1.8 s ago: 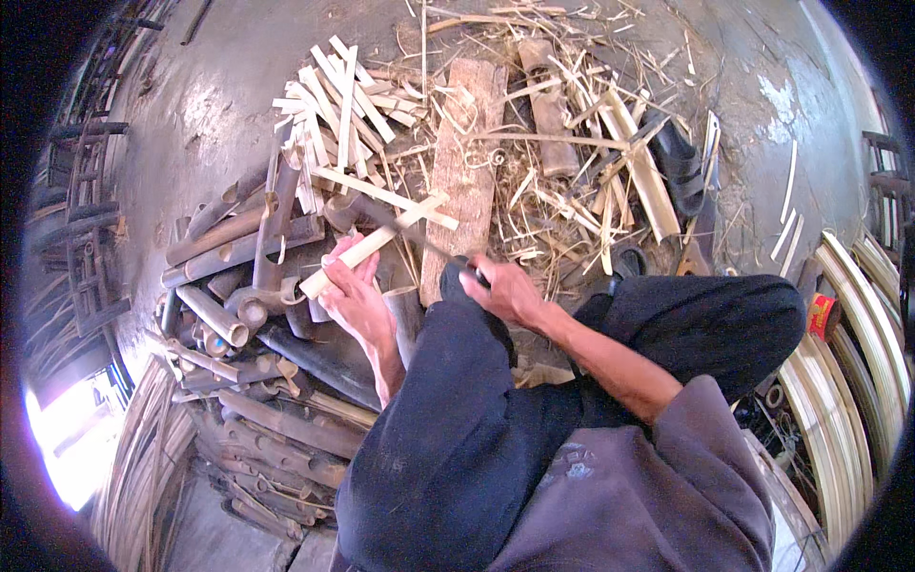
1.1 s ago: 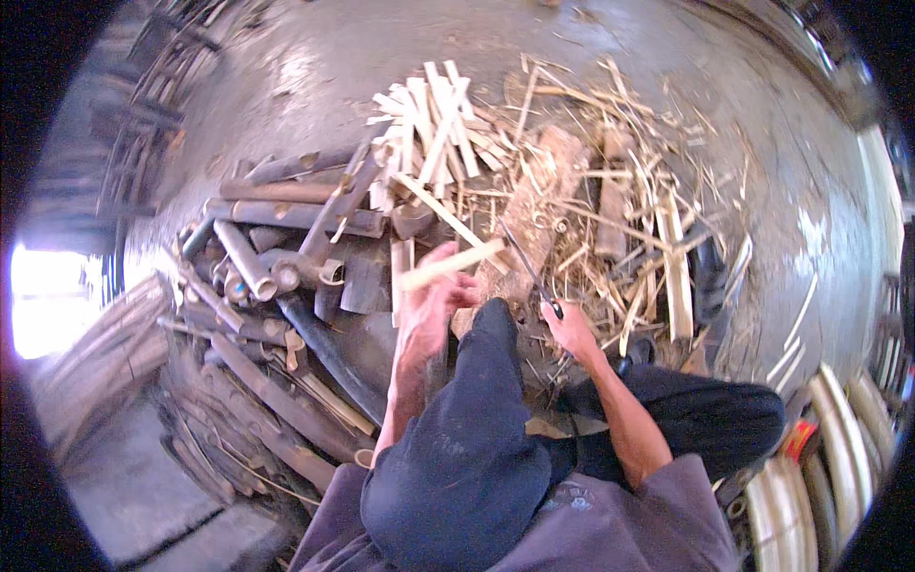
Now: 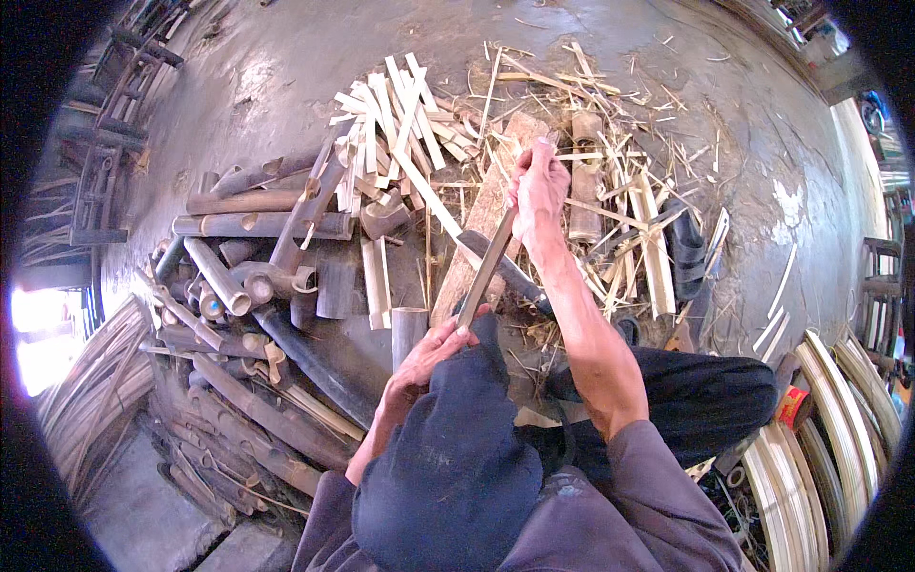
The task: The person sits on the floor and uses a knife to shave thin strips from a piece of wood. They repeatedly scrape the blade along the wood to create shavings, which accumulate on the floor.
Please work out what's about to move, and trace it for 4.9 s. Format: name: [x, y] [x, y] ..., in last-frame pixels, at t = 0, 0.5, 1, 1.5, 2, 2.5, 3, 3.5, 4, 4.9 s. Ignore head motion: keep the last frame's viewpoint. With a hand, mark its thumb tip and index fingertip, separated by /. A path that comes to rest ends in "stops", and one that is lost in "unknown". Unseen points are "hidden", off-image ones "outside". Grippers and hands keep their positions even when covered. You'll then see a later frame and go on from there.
large knife with dark handle: [515, 277] [515, 277] [515, 277] [512, 279] [519, 263] [495, 270] [500, 274] [466, 255] [579, 152] [531, 235]
flat bamboo strip: [500, 240] [481, 267] [412, 150] [375, 125] stops
bamboo strip with brown back: [433, 203] [433, 203] [433, 203] [435, 209] [396, 246] [427, 271] [417, 250] [460, 231] [438, 195] [502, 252]
left hand: [466, 331]/[479, 314] [477, 328]/[489, 311] [415, 207]/[426, 210] [432, 188]/[429, 190] [352, 234]/[359, 224] [364, 275]/[388, 279] [428, 240]/[418, 220] [450, 292]/[456, 257] [450, 192]/[455, 172] [503, 236]/[518, 255]
right hand: [544, 138]/[524, 165] [522, 177]/[502, 212] [559, 194]/[554, 193] [551, 326]/[563, 305] [523, 300]/[535, 280] [492, 306]/[503, 305] [513, 303]/[524, 301] [526, 265]/[536, 249] [581, 220]/[579, 213] [576, 267]/[545, 312]

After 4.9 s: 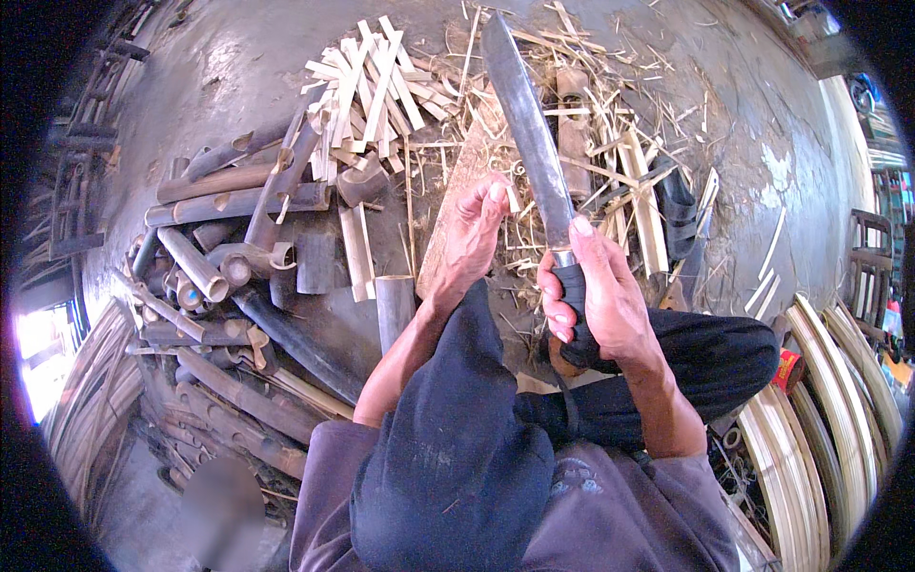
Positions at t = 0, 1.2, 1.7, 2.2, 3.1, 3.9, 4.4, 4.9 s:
large knife with dark handle: [543, 174] [541, 187] [530, 159] [512, 136] [511, 128] [466, 132] [473, 150] [571, 148]
bamboo strip with brown back: [506, 197] [517, 199] [517, 190] [513, 182] [511, 163] [483, 176] [484, 187] [544, 148]
left hand: [496, 189]/[512, 210] [510, 185]/[517, 210] [502, 175]/[519, 196] [500, 170]/[515, 187] [491, 169]/[506, 180] [378, 193]/[415, 186] [488, 147]/[468, 119] [590, 110]/[583, 71]
right hand: [580, 219]/[547, 269] [571, 231]/[538, 248] [549, 236]/[531, 195] [543, 232]/[527, 189] [527, 215]/[514, 173] [509, 204]/[499, 172] [501, 202]/[491, 172] [552, 180]/[549, 170]

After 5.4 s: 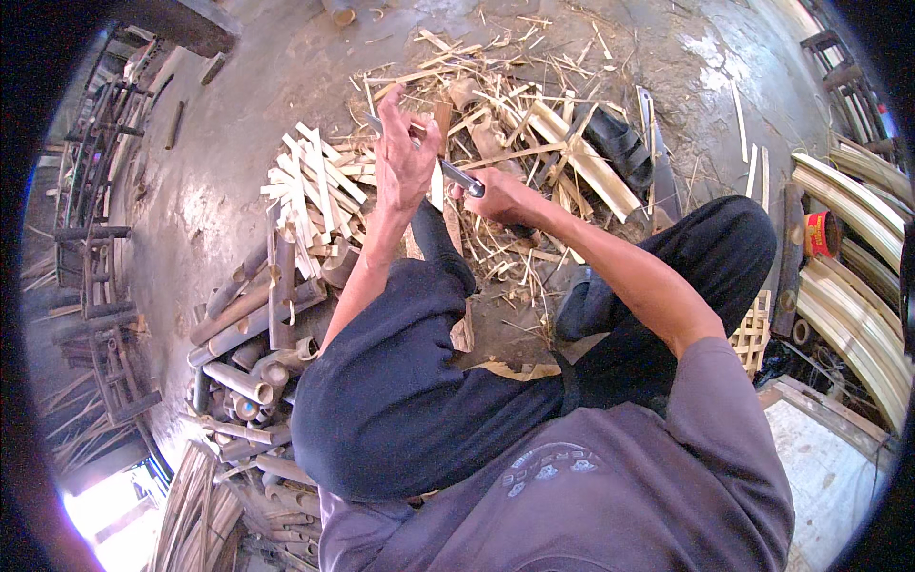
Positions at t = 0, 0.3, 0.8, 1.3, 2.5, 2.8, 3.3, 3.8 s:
large knife with dark handle: [449, 170] [449, 171] [448, 182] [456, 190] [451, 223] [446, 231] [445, 233] [447, 224]
bamboo strip with brown back: [439, 143] [441, 142] [450, 138] [472, 134] [417, 146] [405, 161] [395, 165] [386, 161]
pale split bamboo strip: hidden hidden hidden [414, 167] [401, 172] [385, 187] [388, 192] [381, 198]
left hand: [431, 121]/[401, 85] [414, 132]/[376, 99] [413, 130]/[389, 102] [394, 157]/[378, 126] [422, 132]/[417, 131] [405, 144]/[396, 139] [390, 141]/[384, 142] [374, 140]/[366, 146]
right hand: [463, 198]/[462, 196] [471, 200]/[469, 195] [470, 218]/[469, 220] [482, 217]/[487, 215] [476, 250]/[482, 247] [478, 254]/[480, 251] [474, 249]/[477, 249] [483, 235]/[486, 229]

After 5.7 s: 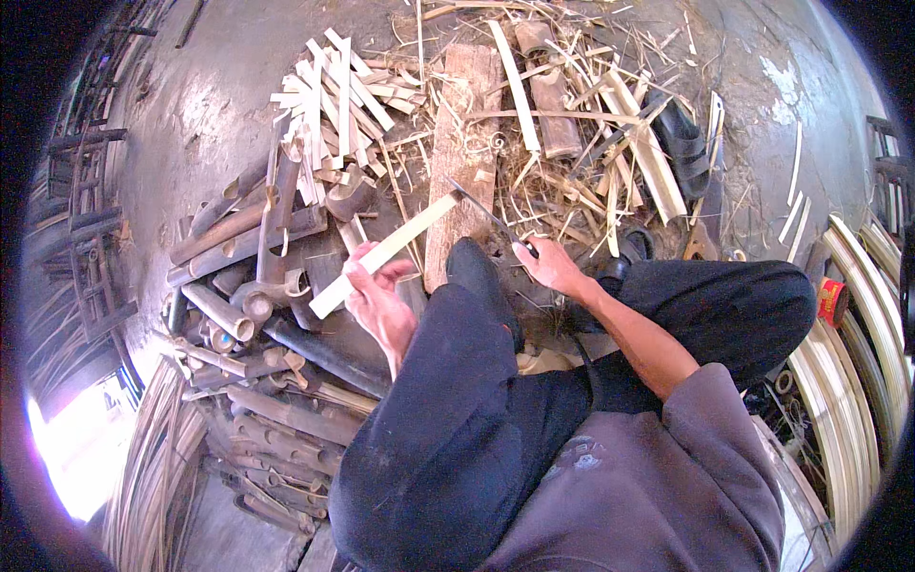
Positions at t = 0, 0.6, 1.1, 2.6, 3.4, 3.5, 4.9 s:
large knife with dark handle: [496, 222] [428, 271] [452, 276] [477, 243] [486, 223] [477, 227] [461, 217]
bamboo strip with brown back: [386, 252] [393, 262] [399, 271] [400, 255] [413, 263] [399, 268] [379, 234]
left hand: [342, 266]/[365, 248] [361, 275]/[369, 257] [373, 281]/[380, 262] [397, 251]/[394, 235] [393, 263]/[425, 275] [345, 268]/[404, 271] [323, 266]/[348, 254]
right hand: [515, 249]/[527, 254] [478, 288]/[485, 272] [487, 285]/[499, 272] [508, 259]/[518, 255] [511, 249]/[525, 242] [505, 254]/[520, 245] [492, 236]/[505, 231]

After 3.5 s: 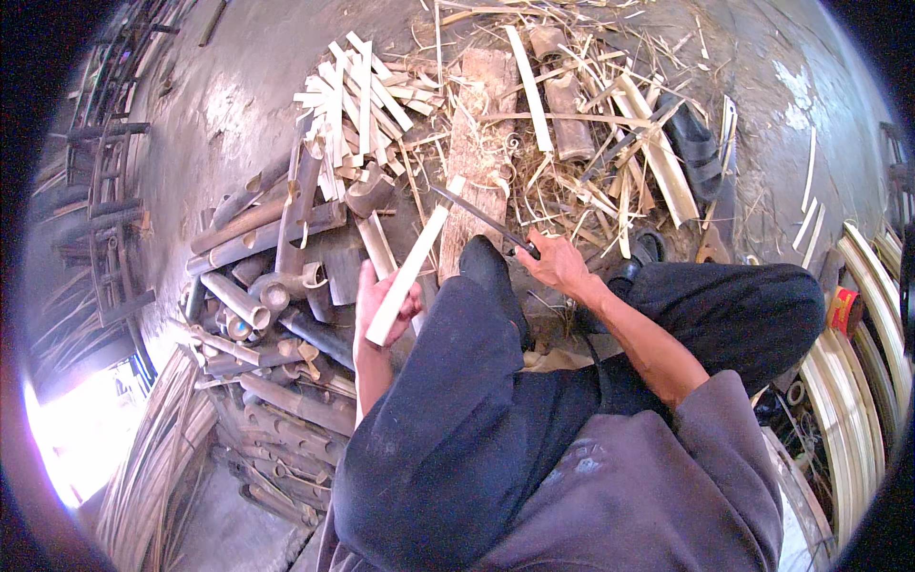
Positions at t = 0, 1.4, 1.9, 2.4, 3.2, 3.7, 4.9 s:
large knife with dark handle: [492, 223] [477, 213] [502, 202] stops
bamboo strip with brown back: [416, 260] [397, 226] [396, 224] [459, 221] [489, 196] [465, 175] hidden
pale split bamboo strip: [532, 89] [532, 89] [532, 89] [532, 89] [532, 89] [532, 89] [390, 166]
left hand: [363, 258]/[420, 263] [341, 252]/[367, 243] [336, 258]/[357, 241] [433, 301]/[431, 267] [472, 274]/[485, 296] [442, 260]/[458, 273] [351, 119]/[372, 107]
right hand: [520, 252]/[535, 244] [507, 234]/[521, 230] [525, 232]/[540, 226] [499, 119]/[484, 132] [484, 80]/[475, 115] [507, 99]/[499, 112] [455, 206]/[464, 236]

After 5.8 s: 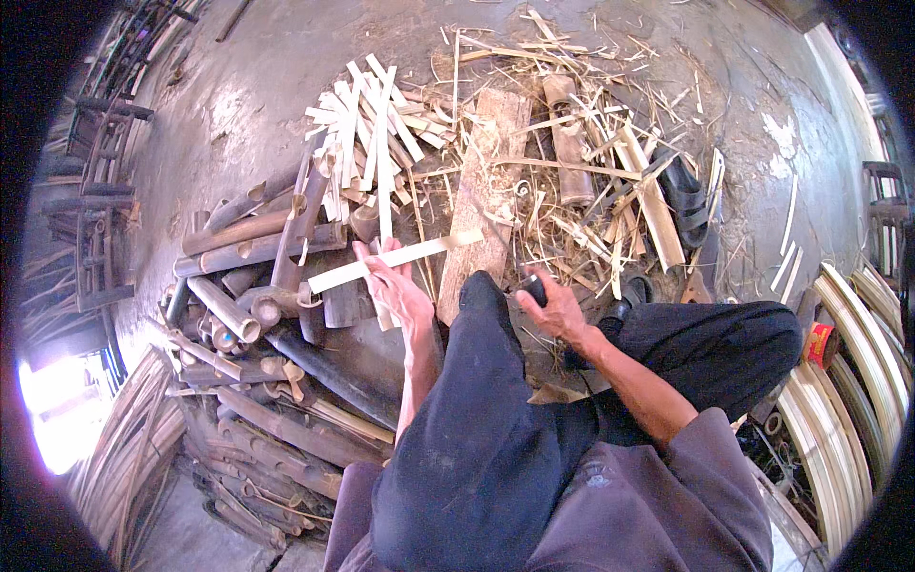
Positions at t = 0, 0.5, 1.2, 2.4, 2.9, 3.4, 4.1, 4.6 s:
large knife with dark handle: [512, 257] [471, 278] [551, 243] [453, 258] [508, 239] [493, 248] [511, 253] [519, 257]
pale split bamboo strip: [395, 259] [406, 269] [440, 199] [403, 249] [399, 241] [418, 254] [411, 253] [408, 254]
left hand: [364, 263]/[354, 251] [391, 267]/[401, 254] [434, 239]/[430, 235] [375, 265]/[390, 256] [363, 253]/[385, 240] [386, 260]/[393, 257] [388, 252]/[393, 250] [380, 254]/[384, 247]
right hand: [517, 298]/[529, 272] [507, 306]/[521, 298] [548, 266]/[557, 267] [494, 284]/[507, 282] [522, 272]/[534, 275] [507, 287]/[518, 288] [522, 287]/[533, 282] [534, 281]/[547, 277]

